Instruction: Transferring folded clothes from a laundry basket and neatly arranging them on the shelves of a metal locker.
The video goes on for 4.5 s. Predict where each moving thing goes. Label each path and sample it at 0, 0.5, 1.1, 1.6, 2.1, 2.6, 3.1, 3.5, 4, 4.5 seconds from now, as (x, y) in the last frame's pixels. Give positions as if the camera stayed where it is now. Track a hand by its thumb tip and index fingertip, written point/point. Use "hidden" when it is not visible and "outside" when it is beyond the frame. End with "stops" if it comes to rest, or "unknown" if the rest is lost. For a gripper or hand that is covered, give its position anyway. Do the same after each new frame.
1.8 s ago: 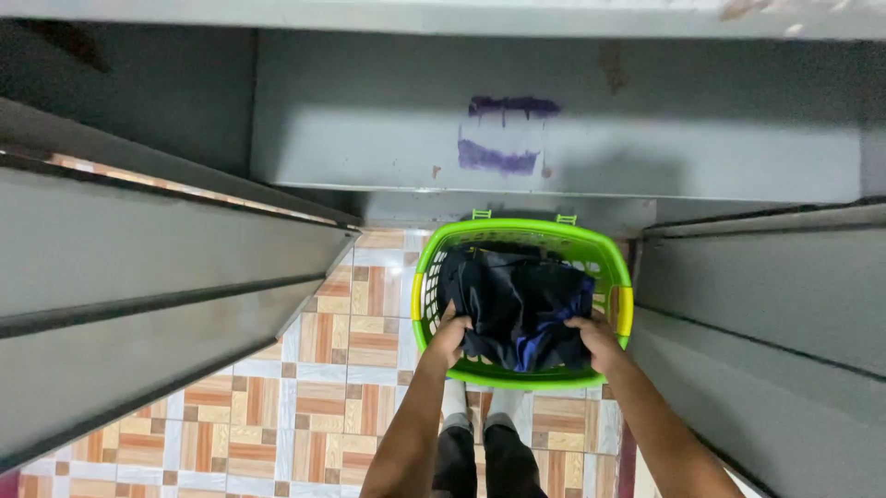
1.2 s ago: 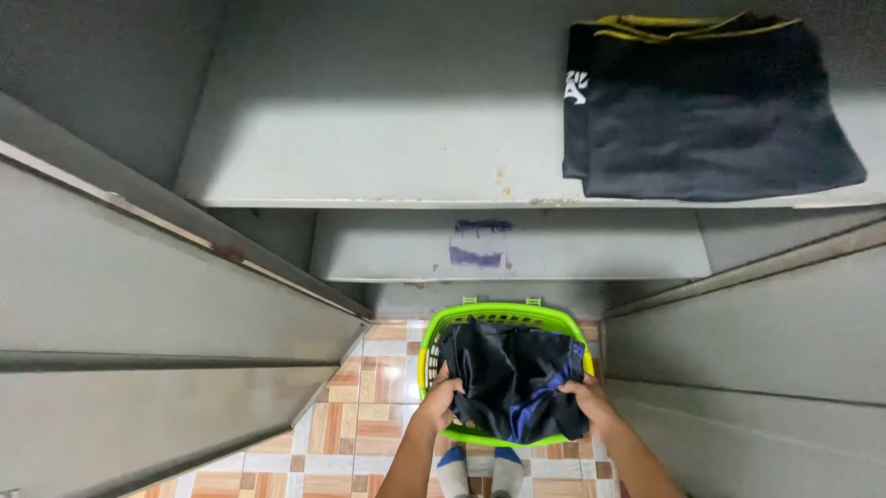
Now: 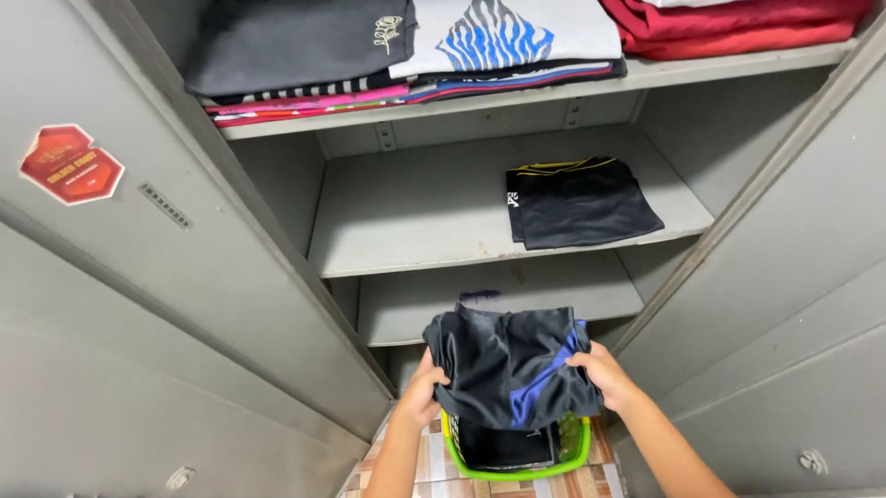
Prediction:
dark gray shorts with blue stripe: (509, 367) (505, 305) (475, 214) (442, 212) (443, 212) (440, 208) (431, 199) (433, 212) (438, 217) (443, 222)
left hand: (446, 384)/(447, 336) (441, 324)/(438, 274) (414, 233)/(402, 190) (390, 231)/(367, 220) (388, 199)/(370, 200) (386, 182)/(370, 178) (422, 205)/(410, 194) (374, 213)/(370, 214) (363, 250)/(364, 257) (388, 212)/(388, 202)
right hand: (569, 362)/(566, 352) (561, 295)/(563, 288) (526, 205)/(522, 196) (494, 208)/(504, 189) (486, 185)/(500, 180) (489, 179)/(498, 173) (443, 196)/(454, 181) (448, 200)/(456, 185) (365, 202)/(370, 189) (400, 195)/(407, 179)

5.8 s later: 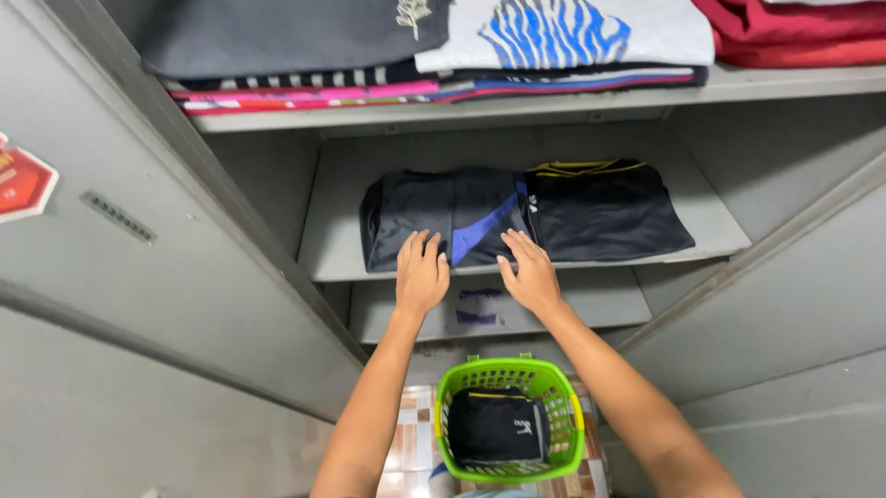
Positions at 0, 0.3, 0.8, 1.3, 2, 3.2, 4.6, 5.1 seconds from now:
black Mizuno shorts with yellow piping: (494, 426) (494, 426) (494, 426) (494, 426) (494, 415) (492, 413) (494, 406) (501, 400)
left hand: (441, 257)/(437, 236) (476, 300)/(473, 285) (491, 368)/(487, 363) (487, 403)/(485, 399) (478, 434)/(476, 438) (464, 432)/(461, 429) (477, 415)/(472, 407) (481, 405)/(476, 392)
right hand: (499, 258)/(502, 236) (532, 301)/(529, 285) (547, 362)/(545, 350) (537, 403)/(537, 399) (521, 419)/(527, 421) (524, 429)/(533, 432) (505, 403)/(514, 401) (520, 399)/(523, 396)

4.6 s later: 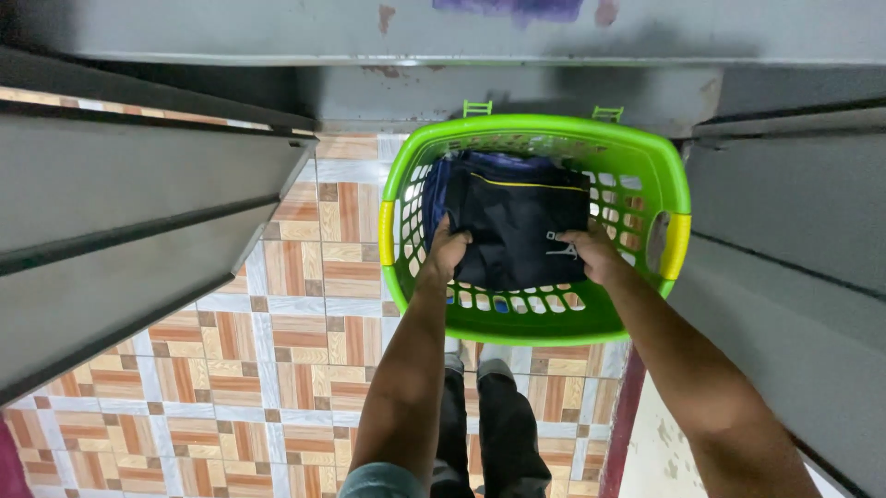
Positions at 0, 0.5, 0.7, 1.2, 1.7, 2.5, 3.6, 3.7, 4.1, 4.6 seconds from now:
black Mizuno shorts with yellow piping: (518, 224) (541, 251) (555, 274) (643, 472) hidden hidden hidden hidden hidden hidden
left hand: (476, 238)/(468, 213) (489, 277)/(479, 231) (493, 323)/(479, 257) outside unknown
right hand: (545, 232)/(564, 221) (601, 274)/(606, 252) (632, 305)/(642, 270) outside unknown

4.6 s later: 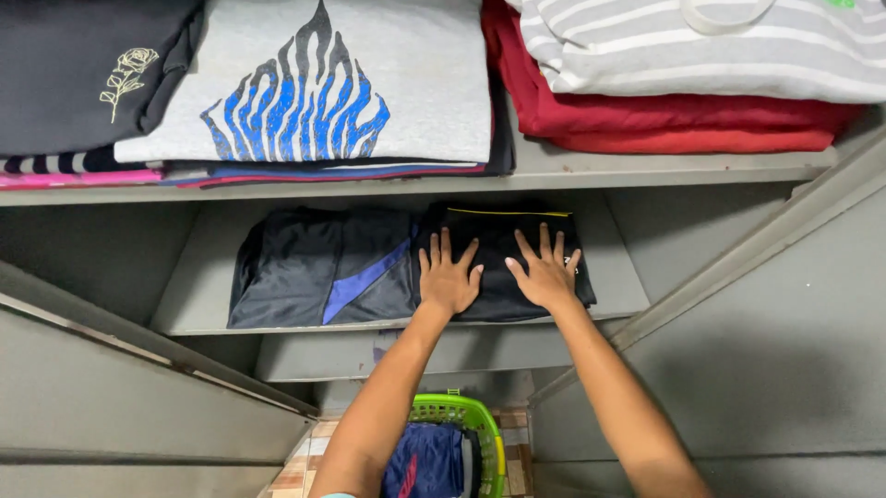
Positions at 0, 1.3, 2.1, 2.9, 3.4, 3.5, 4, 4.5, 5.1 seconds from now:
left hand: (480, 266)/(475, 241) (397, 365)/(392, 338) (348, 453)/(347, 431) (401, 467)/(395, 460) (402, 473)/(402, 480) (400, 472)/(402, 478) (393, 470)/(393, 477) (388, 484)/(381, 482) (402, 461)/(393, 460)
right hand: (509, 258)/(518, 234) (496, 362)/(508, 337) (429, 459)/(441, 437) (445, 467)/(449, 465) (445, 476)/(446, 479) (449, 476)/(447, 480) (448, 474)/(455, 475) (445, 471)/(453, 467) (430, 454)/(442, 453)

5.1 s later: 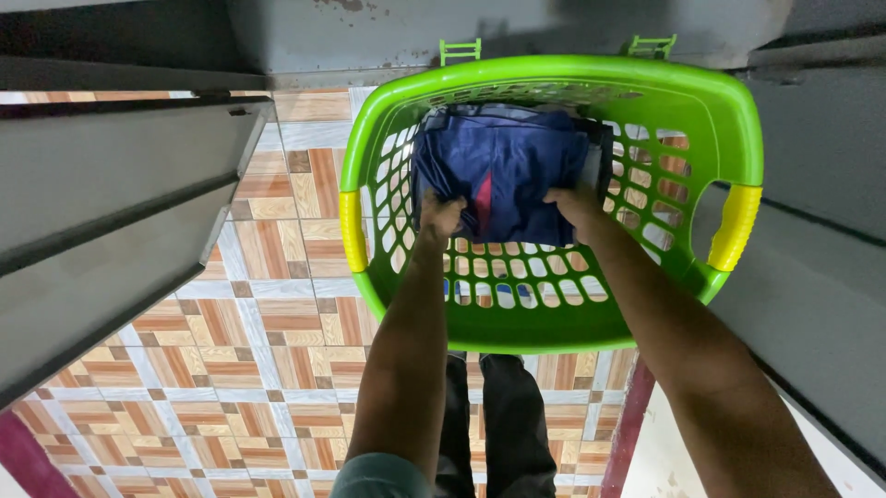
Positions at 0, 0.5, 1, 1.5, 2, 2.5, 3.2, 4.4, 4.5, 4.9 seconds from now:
navy shorts with red stripe: (501, 177) (503, 181) (511, 201) (519, 227) (538, 311) outside hidden hidden hidden hidden
left hand: (465, 198)/(444, 188) (458, 202)/(451, 174) (463, 220)/(459, 189) (436, 271)/(435, 220) outside/(394, 377) unknown
right hand: (539, 202)/(560, 190) (543, 207)/(555, 196) (552, 244)/(559, 223) (594, 280)/(600, 250) (666, 417)/(672, 341) outside unknown

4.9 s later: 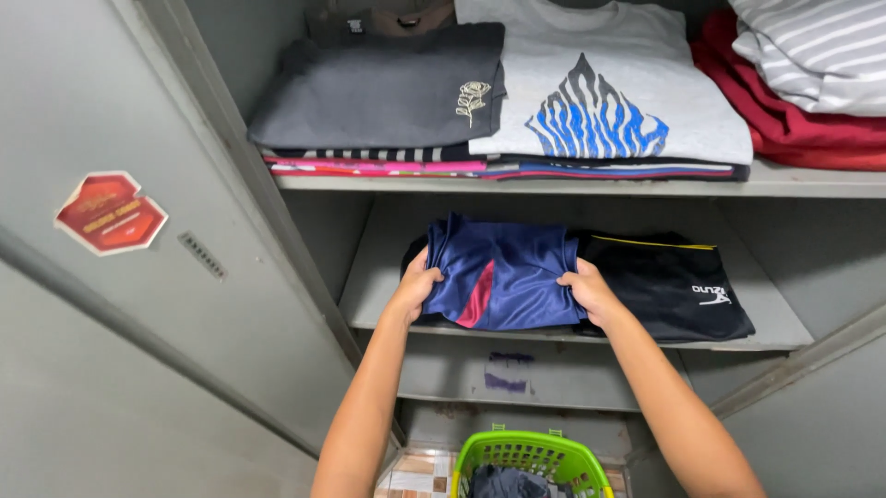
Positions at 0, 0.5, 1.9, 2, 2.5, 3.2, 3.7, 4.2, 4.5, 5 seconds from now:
left hand: (441, 279)/(440, 244) (435, 269)/(426, 255) (471, 273)/(462, 258) (470, 276)/(460, 259) (474, 273)/(470, 248) (481, 264)/(477, 244) (449, 295)/(444, 277) (450, 329)/(439, 309) (456, 365)/(446, 336) (459, 423)/(450, 398)
right hand: (558, 280)/(553, 264) (539, 263)/(550, 262) (495, 272)/(508, 250) (494, 273)/(508, 251) (498, 266)/(508, 246) (499, 262)/(507, 241) (510, 307)/(516, 284) (535, 361)/(548, 326) (554, 396)/(563, 356) (571, 454)/(581, 418)

